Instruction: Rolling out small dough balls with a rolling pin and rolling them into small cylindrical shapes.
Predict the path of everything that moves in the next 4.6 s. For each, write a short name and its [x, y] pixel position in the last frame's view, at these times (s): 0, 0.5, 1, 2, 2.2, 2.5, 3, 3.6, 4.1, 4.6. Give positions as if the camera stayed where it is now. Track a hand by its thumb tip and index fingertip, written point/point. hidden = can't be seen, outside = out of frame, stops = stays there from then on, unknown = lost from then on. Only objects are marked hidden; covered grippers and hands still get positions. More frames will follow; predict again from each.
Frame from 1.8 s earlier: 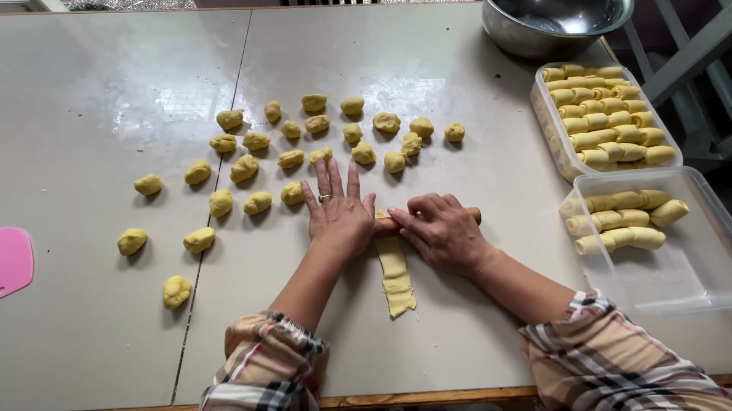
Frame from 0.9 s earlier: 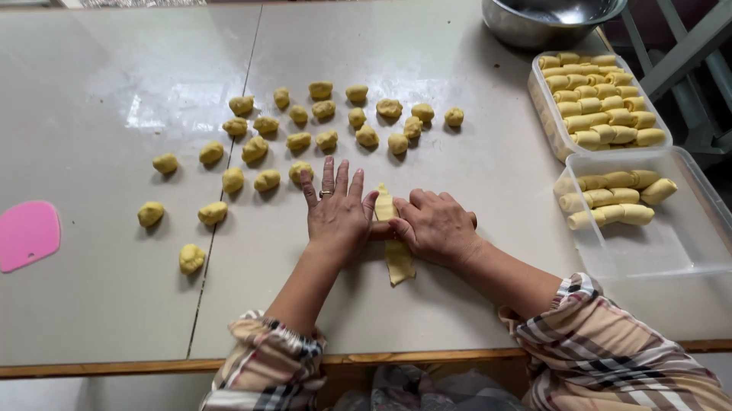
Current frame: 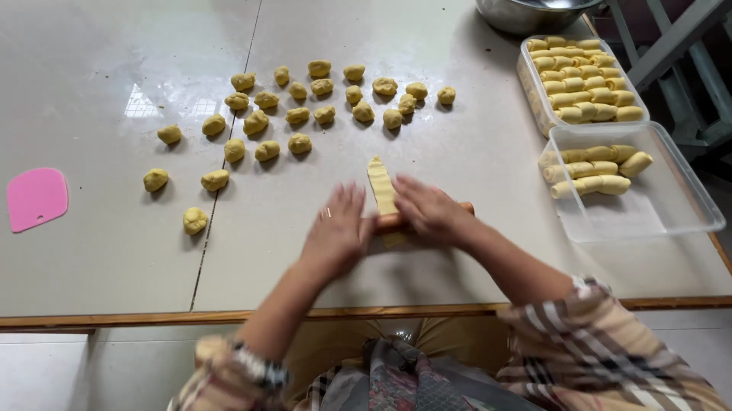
wooden rolling pin: [406, 218] [410, 231] [416, 256] [398, 188] [397, 182] [393, 171] [391, 166] [383, 152] [385, 143] [468, 117]
left hand: [375, 220]/[360, 190] [384, 209]/[363, 180] [393, 294]/[372, 245] [373, 167]/[352, 153] [373, 159]/[349, 138] [366, 148]/[343, 123] [358, 139]/[335, 110] [350, 108]/[331, 78] [361, 118]/[335, 90] [347, 153]/[344, 132]
right hand: [403, 201]/[394, 185] [384, 216]/[385, 192] [415, 280]/[397, 253] [389, 186]/[383, 154] [386, 193]/[383, 156] [376, 161]/[375, 147] [382, 161]/[374, 139] [378, 162]/[371, 128] [372, 151]/[374, 122] [475, 128]/[487, 127]

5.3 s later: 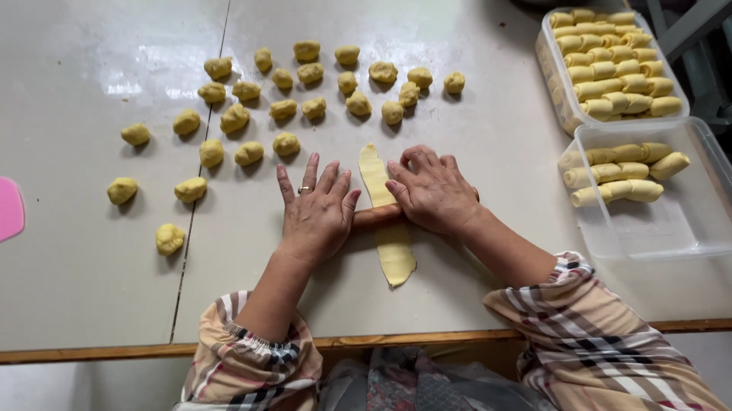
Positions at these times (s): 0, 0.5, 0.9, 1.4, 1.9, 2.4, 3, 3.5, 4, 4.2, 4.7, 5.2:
wooden rolling pin: [407, 209] [420, 245] [429, 274] [415, 211] [404, 184] [382, 159] [432, 68] [503, 113] stops
yellow dough piece: [387, 215] [388, 217] [389, 222] [390, 229] [392, 225] [388, 223] [390, 216] [393, 227] [394, 234] stops
left hand: [362, 192]/[348, 174] [372, 254]/[369, 224] [401, 289]/[373, 242] [399, 241]/[372, 192] [383, 177]/[350, 155] [382, 154]/[353, 128] [349, 152]/[339, 116] [360, 165]/[364, 154] [367, 183]/[368, 161] [366, 184]/[370, 169] [381, 183]/[371, 168] [378, 183]/[375, 179]
right hand: [389, 183]/[389, 169] [425, 239]/[413, 205] [412, 287]/[410, 241] [410, 218]/[398, 194] [388, 191]/[381, 158] [378, 154]/[372, 121] [453, 98]/[458, 74] [432, 127]/[416, 117] [397, 159]/[382, 132] [395, 171]/[374, 167] [385, 176]/[386, 172] [384, 186]/[386, 180]

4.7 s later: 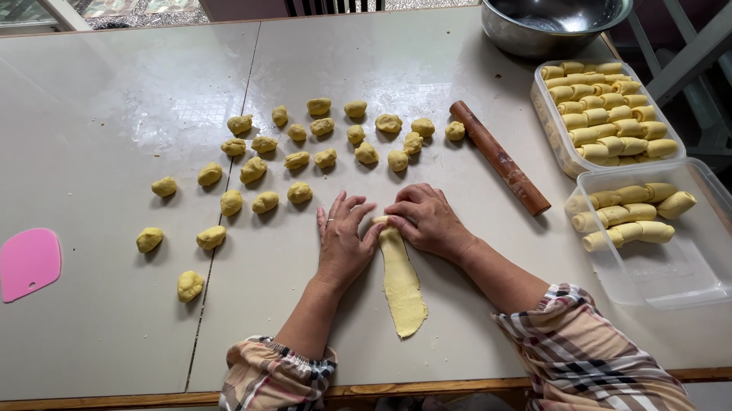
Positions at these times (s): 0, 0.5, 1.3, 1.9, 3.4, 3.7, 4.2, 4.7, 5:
yellow dough piece: [400, 275] [400, 276] [402, 286] [405, 297] [417, 339] [420, 311] [405, 287] hidden hidden
left hand: [386, 225]/[376, 210] [383, 226]/[380, 221] [397, 262]/[389, 248] [402, 293]/[395, 276] [420, 362]/[410, 340] [391, 347]/[388, 332] [389, 315]/[376, 282] [376, 317]/[356, 282] [370, 315]/[350, 281]
right hand: [390, 218]/[390, 214] [389, 228]/[391, 222] [396, 260]/[396, 248] [406, 286]/[401, 273] [417, 368]/[410, 334] [424, 326]/[411, 308] [401, 310]/[388, 276] [381, 324]/[377, 284] [367, 245]/[370, 219]

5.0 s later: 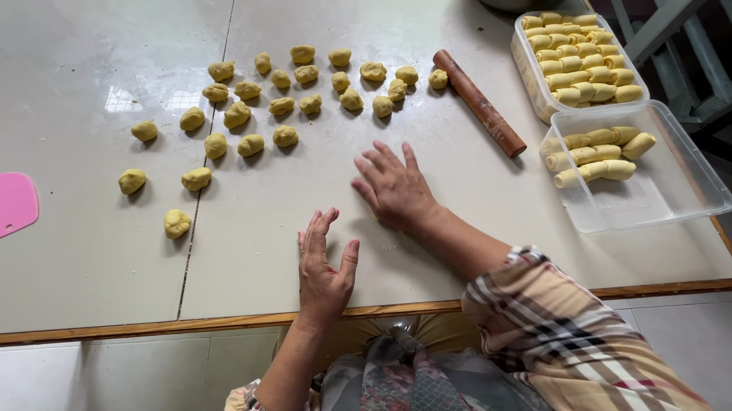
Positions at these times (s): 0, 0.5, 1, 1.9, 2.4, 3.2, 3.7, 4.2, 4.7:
yellow dough piece: hidden hidden hidden [459, 238] [654, 158] [638, 165] [633, 168] hidden hidden
left hand: [356, 243]/[336, 212] [353, 242]/[331, 211] [354, 242]/[330, 211] [345, 244]/[321, 210] [596, 193]/[608, 169] [624, 169]/[614, 149] [617, 173]/[616, 139] [619, 170]/[605, 144] [610, 173]/[600, 143]
right hand: [352, 183]/[355, 161] [362, 219]/[364, 183] [369, 248]/[366, 209] [462, 248]/[457, 231] [661, 168]/[659, 150] [638, 136]/[638, 134] [628, 145]/[637, 142] [620, 143]/[626, 137] [623, 147]/[620, 142]

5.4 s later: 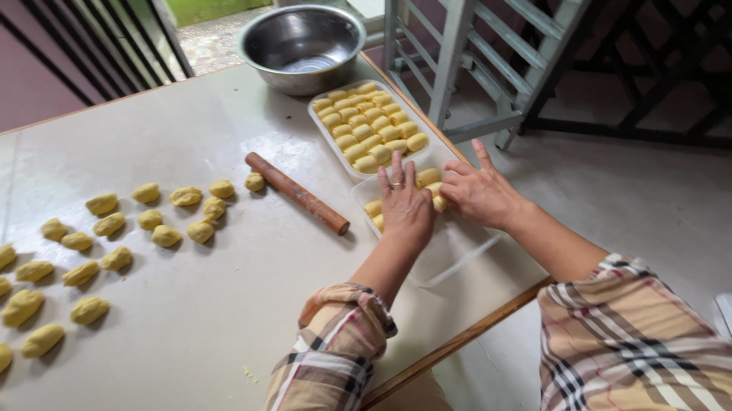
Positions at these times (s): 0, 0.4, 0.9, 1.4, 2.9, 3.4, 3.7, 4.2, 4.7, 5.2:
wooden rolling pin: [296, 193] [296, 193] [299, 189] [310, 227] [292, 234] [287, 242] [289, 247] [266, 305] [242, 354] [251, 337]
yellow dough ball: [200, 231] [200, 231] [196, 225] [233, 358] [212, 356] [214, 360] [216, 363] [218, 367] [219, 361] [241, 350]
left hand: [441, 212]/[426, 198] [295, 196]/[296, 181] [215, 229]/[206, 211] [243, 364]/[234, 339] [210, 334]/[204, 324] [270, 326]/[255, 303] [254, 307]/[221, 292] [194, 361]/[134, 348] [206, 359]/[180, 327] [204, 320]/[189, 303]
right hand: [449, 207]/[446, 195] [410, 188]/[392, 175] [312, 210]/[306, 179] [323, 258]/[327, 223] [318, 271]/[317, 233] [316, 277]/[314, 237] [315, 279]/[312, 238] [280, 321]/[266, 286] [235, 373]/[222, 333] [236, 323]/[239, 294]

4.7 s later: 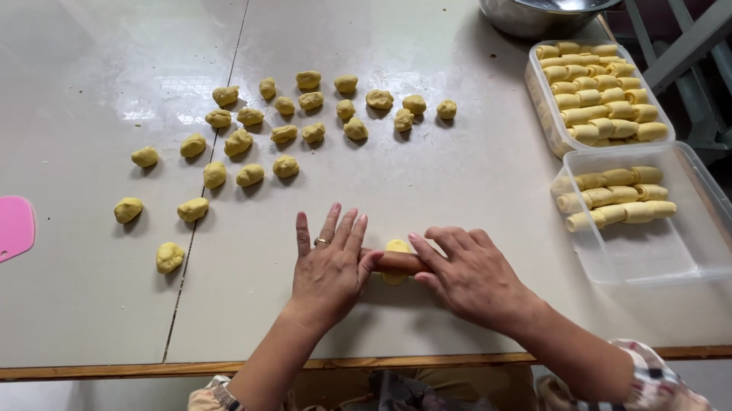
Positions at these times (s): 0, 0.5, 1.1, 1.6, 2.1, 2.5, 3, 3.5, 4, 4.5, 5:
wooden rolling pin: [419, 265] [410, 254] [406, 238] [408, 224] [409, 207] [404, 199] [406, 243] [400, 267] [408, 291] [407, 301] [399, 252]
yellow dough ball: [396, 261] [396, 260] [395, 253] [391, 246] [395, 246] [392, 239] [392, 241] [389, 244] [389, 250] [390, 253] [393, 271]
left hand: [386, 254]/[364, 217] [379, 220]/[359, 200] [388, 207]/[369, 181] [381, 200]/[359, 163] [386, 168]/[367, 147] [375, 163]/[355, 133] [378, 223]/[360, 201] [373, 247]/[364, 223] [387, 272]/[365, 230] [381, 268]/[360, 229] [368, 267]/[340, 205]
right hand: [416, 278]/[409, 238] [406, 236]/[405, 211] [394, 215]/[398, 188] [435, 189]/[423, 163] [402, 180]/[406, 160] [407, 214]/[414, 192] [400, 230]/[400, 210] [408, 244]/[401, 213] [394, 286]/[401, 245] [395, 283]/[401, 247] [405, 270]/[419, 252]

